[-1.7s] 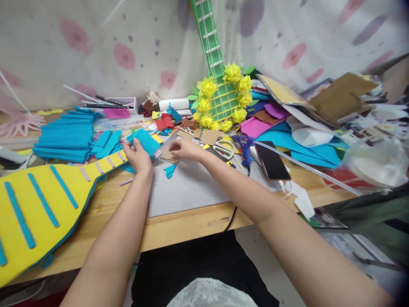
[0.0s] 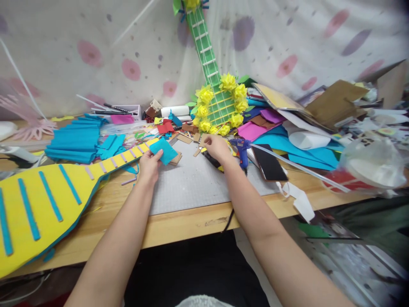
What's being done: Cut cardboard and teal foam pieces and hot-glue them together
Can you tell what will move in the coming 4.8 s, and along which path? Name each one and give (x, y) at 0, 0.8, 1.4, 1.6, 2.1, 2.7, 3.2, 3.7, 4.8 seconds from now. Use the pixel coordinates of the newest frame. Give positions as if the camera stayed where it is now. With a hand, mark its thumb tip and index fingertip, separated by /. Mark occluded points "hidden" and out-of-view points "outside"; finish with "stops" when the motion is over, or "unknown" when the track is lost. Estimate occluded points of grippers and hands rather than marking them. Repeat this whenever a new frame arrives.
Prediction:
teal foam-covered cardboard piece: (164, 152) (158, 151) (153, 148) (156, 149) (157, 149) (157, 150) (157, 150) (157, 150) (163, 151)
left hand: (164, 149)/(159, 148) (162, 149)/(157, 146) (161, 147)/(155, 139) (163, 148)/(159, 141) (164, 150)/(159, 143) (165, 150)/(160, 142) (165, 150)/(160, 140) (164, 149)/(160, 140) (170, 152)/(165, 141)

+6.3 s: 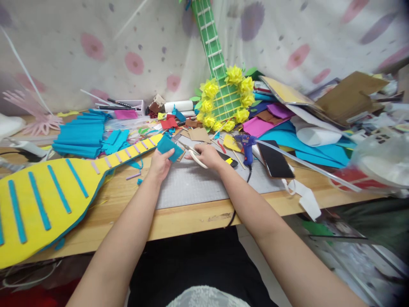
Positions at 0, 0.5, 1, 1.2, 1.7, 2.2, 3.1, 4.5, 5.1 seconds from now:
teal foam-covered cardboard piece: (169, 148) (163, 148) (170, 155) (173, 157) (175, 156) (173, 157) (174, 159) (177, 160) (178, 159)
white-handled scissors: (192, 153) (204, 151) (199, 153) (197, 154) (198, 155) (197, 154) (196, 155) (192, 155) (192, 155)
left hand: (176, 149)/(171, 141) (167, 146)/(163, 139) (174, 150)/(170, 146) (176, 152)/(170, 145) (177, 152)/(170, 143) (176, 151)/(168, 142) (177, 151)/(169, 141) (181, 153)/(172, 141) (181, 153)/(172, 141)
right hand: (185, 157)/(196, 158) (198, 160)/(208, 161) (194, 160)/(204, 162) (193, 162)/(203, 164) (192, 162)/(203, 164) (192, 161)/(203, 164) (191, 163)/(204, 162) (184, 162)/(197, 162) (185, 161)/(196, 162)

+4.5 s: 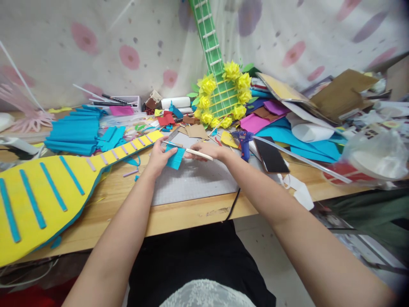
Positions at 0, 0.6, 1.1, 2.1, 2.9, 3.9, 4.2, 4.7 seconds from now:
teal foam-covered cardboard piece: (175, 157) (176, 156) (176, 148) (176, 149) (165, 146) (161, 144) stops
white-handled scissors: (190, 151) (190, 151) (194, 139) (195, 137) (185, 143) (184, 152) stops
left hand: (178, 149)/(170, 138) (179, 149)/(170, 137) (177, 152)/(176, 134) (176, 150)/(173, 141) (174, 143)/(171, 140) (166, 141)/(161, 136) stops
right hand: (182, 158)/(195, 159) (184, 157)/(194, 158) (182, 143)/(186, 146) (183, 147)/(191, 142) (174, 147)/(183, 145) (181, 160)/(189, 153) stops

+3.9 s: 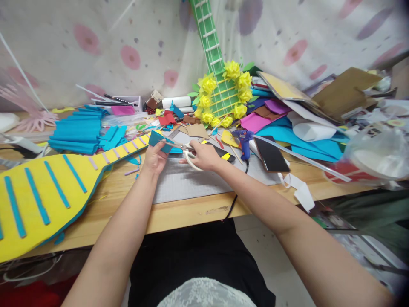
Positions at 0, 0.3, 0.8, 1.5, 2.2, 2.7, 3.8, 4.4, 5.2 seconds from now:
teal foam-covered cardboard piece: (162, 143) (161, 143) (162, 142) (166, 143) (166, 144) (169, 145) (173, 146) stops
white-handled scissors: (184, 151) (184, 151) (185, 150) (185, 151) (186, 150) (187, 149) (189, 149) (190, 149) (196, 149)
left hand: (167, 140)/(162, 135) (166, 140)/(161, 135) (167, 138)/(163, 133) (172, 141)/(167, 139) (172, 140)/(169, 140) (176, 142)/(172, 137) (181, 145)/(177, 142) stops
right hand: (181, 159)/(189, 152) (181, 159)/(190, 152) (181, 158)/(191, 151) (180, 158)/(190, 151) (180, 157)/(191, 152) (180, 157)/(191, 151) (182, 155)/(191, 148) (182, 154)/(193, 150) (185, 150)/(195, 152)

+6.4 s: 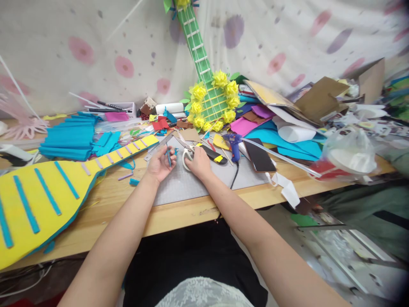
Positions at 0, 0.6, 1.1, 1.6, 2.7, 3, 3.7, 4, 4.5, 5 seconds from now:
teal foam-covered cardboard piece: (169, 157) (162, 153) (166, 154) (178, 153) (172, 149) (165, 148) (165, 148) (164, 148) (166, 148) (167, 150)
blue hot glue gun: (234, 142) (234, 142) (234, 142) (234, 142) (234, 142) (234, 142) (234, 137) (234, 131) (217, 125) (192, 134)
left hand: (168, 146)/(170, 148) (154, 141)/(168, 143) (165, 143)/(167, 143) (172, 145)/(172, 144) (171, 143)/(171, 144) (166, 142)/(166, 141) (165, 143)/(167, 146) (164, 142)/(166, 146) (166, 144)/(167, 145) (166, 148)/(165, 144)
right hand: (187, 157)/(192, 151) (190, 155)/(193, 149) (191, 153)/(191, 149) (184, 155)/(184, 150) (187, 151)/(190, 150) (226, 157)/(233, 162) (229, 143)/(235, 145) (231, 137)/(236, 140) (213, 132)/(212, 134) (190, 141)/(195, 149)

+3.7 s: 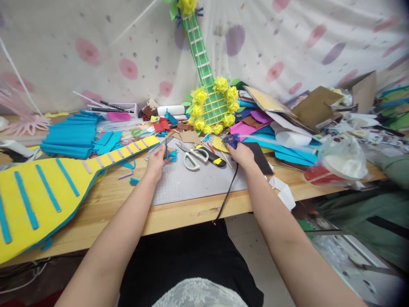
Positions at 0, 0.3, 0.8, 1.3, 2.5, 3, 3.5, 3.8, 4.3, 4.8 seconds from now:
blue hot glue gun: (233, 141) (233, 135) (217, 128) (193, 136) (188, 140) (189, 139) (188, 140) (187, 142) (203, 133) (231, 138)
left hand: (166, 143)/(168, 147) (165, 143)/(167, 147) (167, 145)/(168, 145) (167, 149)/(166, 145) (163, 150)/(162, 146) (163, 150)/(163, 146) (164, 150)/(163, 145) (164, 150)/(163, 145) (164, 150)/(163, 145) (162, 148)/(158, 146)
right hand: (228, 146)/(233, 148) (230, 140)/(235, 144) (213, 135)/(212, 136) (190, 142)/(195, 150) (186, 147)/(191, 150) (186, 146)/(192, 147) (184, 148)/(188, 146) (184, 150)/(188, 149) (200, 139)/(203, 147) (227, 141)/(231, 140)

